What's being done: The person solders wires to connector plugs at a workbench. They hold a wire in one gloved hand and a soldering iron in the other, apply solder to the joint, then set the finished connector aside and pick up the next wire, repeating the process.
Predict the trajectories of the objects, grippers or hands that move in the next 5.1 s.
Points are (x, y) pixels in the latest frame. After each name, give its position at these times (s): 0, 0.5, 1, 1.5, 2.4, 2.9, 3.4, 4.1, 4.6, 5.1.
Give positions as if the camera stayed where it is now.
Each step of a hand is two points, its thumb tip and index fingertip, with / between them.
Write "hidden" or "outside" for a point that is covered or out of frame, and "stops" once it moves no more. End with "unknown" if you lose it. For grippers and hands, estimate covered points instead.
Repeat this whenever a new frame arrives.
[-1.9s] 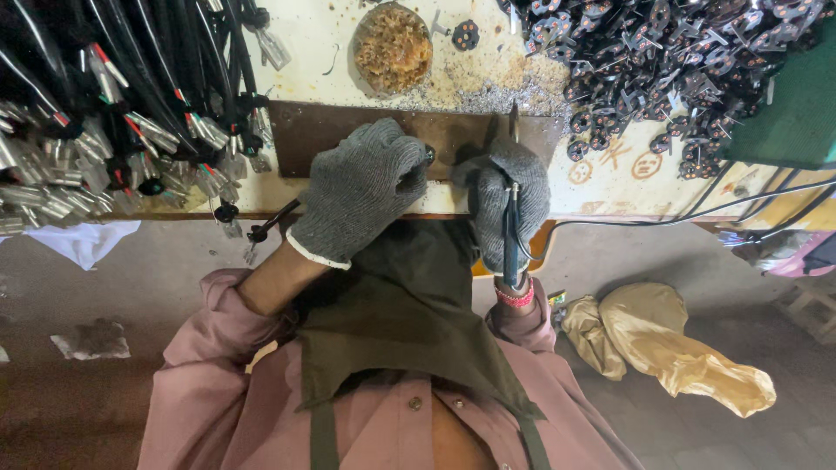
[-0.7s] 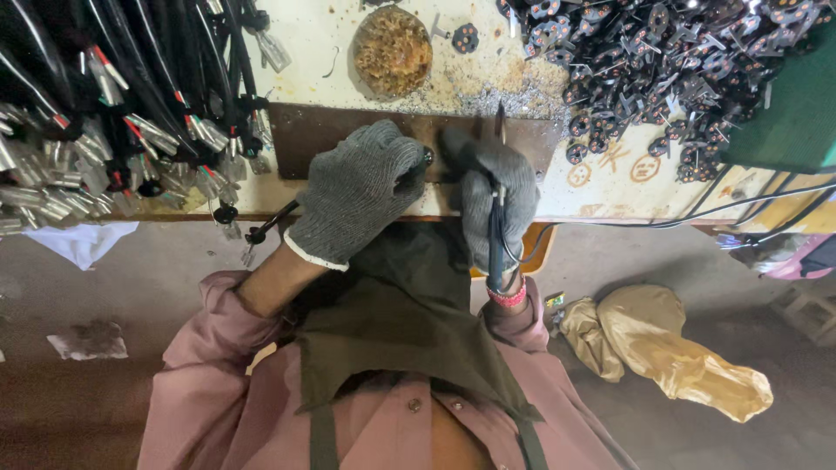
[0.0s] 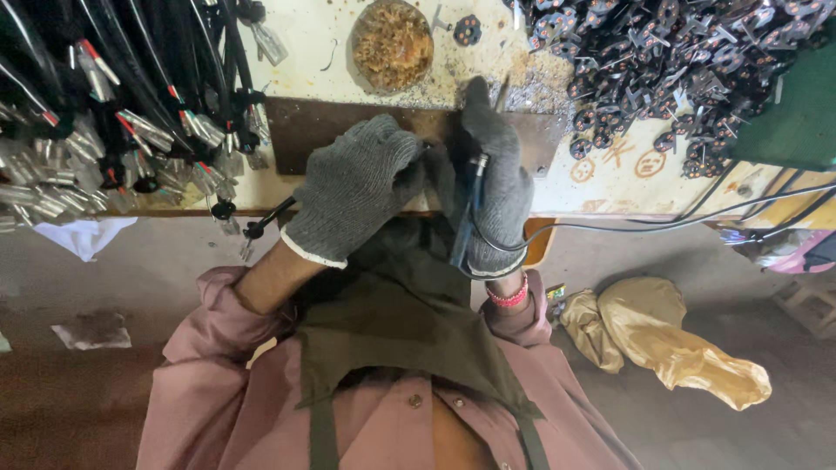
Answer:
soldering iron: (478, 180) (466, 221) (495, 205) (488, 204) (506, 201) (508, 200) (473, 196) (479, 186) (505, 194) (480, 225)
black cable with round connector: (278, 211) (282, 223) (401, 130) (413, 137) (428, 148) (309, 19) (422, 170) (270, 228) stops
left hand: (419, 168)/(410, 153) (415, 141)/(400, 140) (402, 172)/(405, 151) (408, 171)/(404, 157) (422, 178)/(421, 168) (336, 59)/(332, 61) (404, 174)/(402, 160) (414, 146)/(403, 147) stops
right hand: (434, 149)/(475, 119) (414, 202)/(447, 172) (439, 179)/(479, 158) (434, 173)/(477, 155) (441, 182)/(487, 157) (461, 163)/(493, 150) (429, 165)/(448, 141) (424, 166)/(452, 133) (456, 180)/(466, 155) (451, 210)/(459, 188)

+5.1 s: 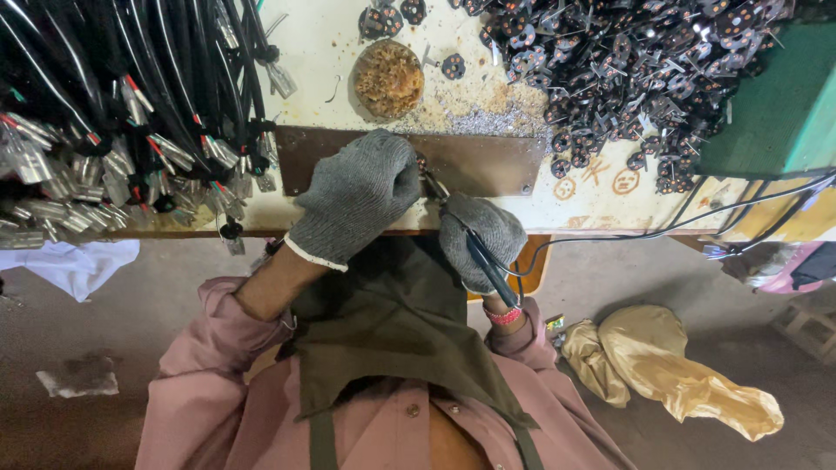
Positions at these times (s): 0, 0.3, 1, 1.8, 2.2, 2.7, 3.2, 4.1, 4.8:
soldering iron: (473, 242) (463, 245) (465, 242) (466, 238) (465, 237) (469, 238) (521, 215) (485, 197) (476, 206)
right hand: (445, 229)/(451, 208) (434, 221)/(444, 204) (442, 230)/(452, 204) (437, 225)/(448, 206) (437, 226)/(449, 203) (444, 222)/(455, 202) (485, 169)/(486, 176) (455, 151)/(477, 135) (466, 189)/(458, 149)

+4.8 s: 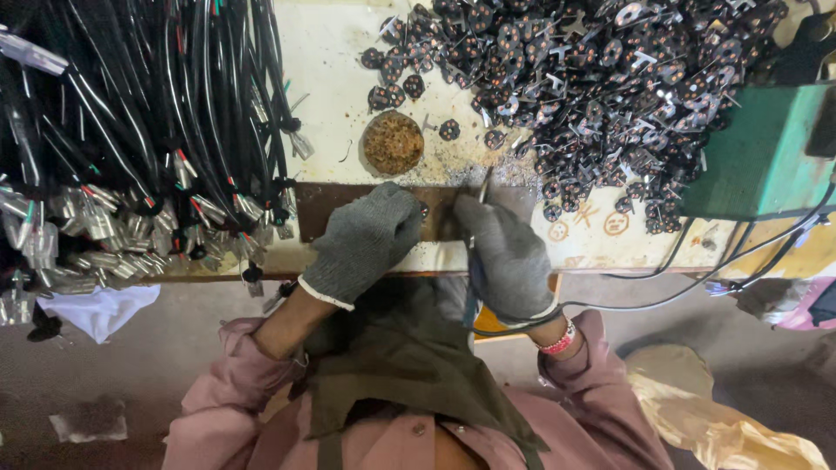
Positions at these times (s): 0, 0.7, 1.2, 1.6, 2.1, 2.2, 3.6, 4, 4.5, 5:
soldering iron: (475, 251) (511, 293) (462, 270) (516, 263) (509, 258) (505, 255) (497, 273) (452, 283) (451, 282) (493, 288)
black cable with round connector: (287, 289) (289, 290) (292, 290) (389, 227) hidden hidden hidden hidden hidden hidden
black cable with colored wires: hidden hidden hidden hidden hidden hidden (381, 175) (329, 165) (320, 159) (399, 213)
left hand: (418, 213)/(406, 218) (415, 215)/(407, 219) (417, 214)/(409, 218) (379, 250)/(373, 232) (472, 240)/(461, 195) (286, 144)/(222, 109) (345, 207)/(392, 209) (320, 178)/(345, 174) (317, 179)/(340, 172) (397, 213)/(413, 223)
right hand: (466, 235)/(457, 200) (471, 262)/(468, 255) (438, 244)/(435, 224) (500, 229)/(506, 217) (495, 223)/(488, 209) (488, 214)/(474, 208) (481, 268)/(492, 226) (424, 269)/(424, 250) (419, 269)/(433, 238) (448, 255)/(456, 234)

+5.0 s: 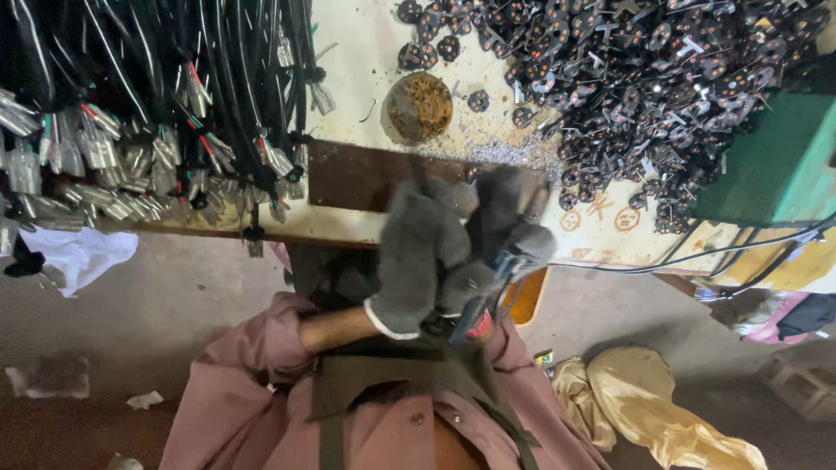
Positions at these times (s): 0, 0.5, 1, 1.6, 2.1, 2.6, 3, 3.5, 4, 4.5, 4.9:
soldering iron: (500, 272) (520, 263) (497, 246) (500, 252) (501, 250) (500, 250) (510, 247) (508, 243) (507, 254) (502, 229) (497, 271)
black cable with colored wires: (421, 183) (442, 225) (435, 222) (439, 212) (434, 216) (438, 229) (450, 225) (446, 225) (422, 190) (409, 188) (293, 247)
round black connector disc: (472, 175) (472, 175) (472, 175) (472, 175) (472, 175) (472, 175) (472, 175) (472, 175) (472, 175) (461, 186) (431, 185)
left hand: (420, 182)/(432, 195) (427, 232)/(424, 227) (422, 234)/(421, 216) (425, 229)/(424, 212) (420, 220)/(418, 213) (428, 235)/(429, 224) (437, 232)/(439, 225) (436, 233)/(438, 221) (410, 196)/(404, 192) (401, 193)/(395, 188) (417, 204)/(411, 195)
right hand: (459, 234)/(467, 214) (471, 222)/(478, 206) (448, 229)/(484, 206) (439, 232)/(463, 218) (444, 228)/(490, 203) (457, 220)/(486, 205) (466, 221)/(503, 208) (459, 225)/(503, 202) (474, 209)/(513, 201) (463, 196)/(489, 181) (475, 228)/(476, 226)

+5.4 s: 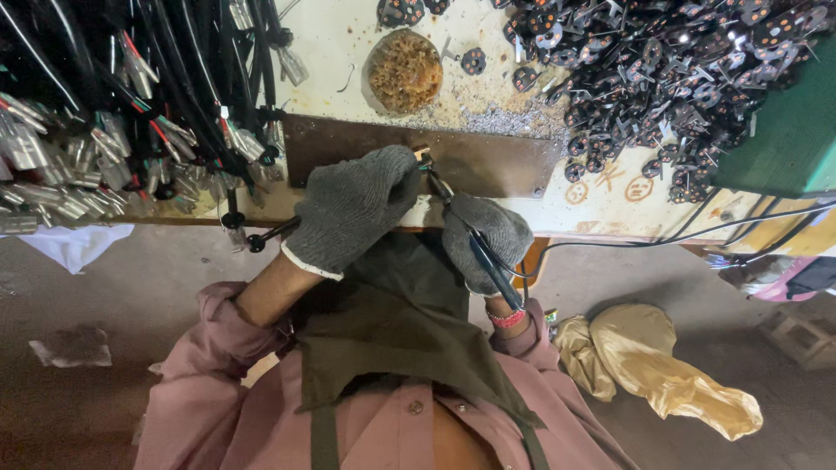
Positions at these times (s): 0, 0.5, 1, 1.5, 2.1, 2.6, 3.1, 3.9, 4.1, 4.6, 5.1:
soldering iron: (475, 242) (471, 246) (471, 242) (469, 242) (475, 235) (522, 230) (486, 212) (495, 230) (495, 229) (500, 221) (501, 222)
black cable with colored wires: (278, 231) (279, 229) (280, 230) (280, 229) (280, 227) (281, 229) (284, 229) (422, 173) (426, 180) (430, 177) (433, 182)
left hand: (414, 183)/(407, 166) (420, 182)/(411, 173) (419, 181)/(411, 170) (419, 181)/(412, 171) (417, 180)/(412, 166) (419, 182)/(419, 175) (423, 175)/(413, 170) (417, 201)/(423, 181) (418, 199)/(416, 183) (423, 201)/(421, 185) (429, 195)/(422, 186)
right hand: (448, 233)/(456, 213) (438, 238)/(454, 215) (445, 236)/(456, 212) (465, 211)/(466, 202) (454, 222)/(464, 196) (511, 213)/(513, 202) (447, 184)/(474, 181) (443, 211)/(479, 187) (443, 206)/(487, 183) (446, 200)/(480, 180) (445, 202)/(487, 175)

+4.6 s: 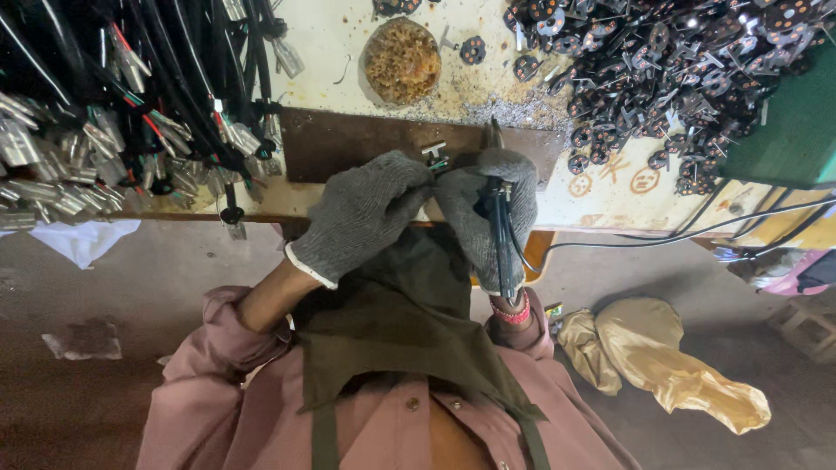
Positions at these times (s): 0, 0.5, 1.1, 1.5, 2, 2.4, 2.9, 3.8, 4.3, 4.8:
soldering iron: (502, 214) (503, 215) (510, 213) (469, 210) (468, 212) (470, 206) (471, 202) (476, 238) stops
black cable with colored wires: (430, 170) (433, 175) (337, 69) (418, 178) (428, 177) (428, 168) (278, 234) stops
round black connector disc: (436, 157) (431, 164) (336, 50) (421, 160) (435, 162) (433, 164) (433, 157) (432, 159) (433, 159) hidden
left hand: (423, 194)/(420, 179) (429, 189)/(422, 179) (366, 114)/(359, 111) (399, 188)/(398, 178) (408, 179)/(404, 167) (419, 170)/(414, 161) (417, 166)/(409, 163) (423, 168)/(413, 160) (424, 160)/(416, 157) (425, 173)/(418, 156)
right hand: (447, 193)/(481, 172) (446, 195)/(489, 167) (464, 177)/(497, 168) (437, 185)/(452, 163) (432, 184)/(455, 163) (438, 181)/(459, 158) (429, 174)/(458, 155) (455, 230)/(458, 208) (452, 229)/(463, 202) (452, 225)/(458, 201)

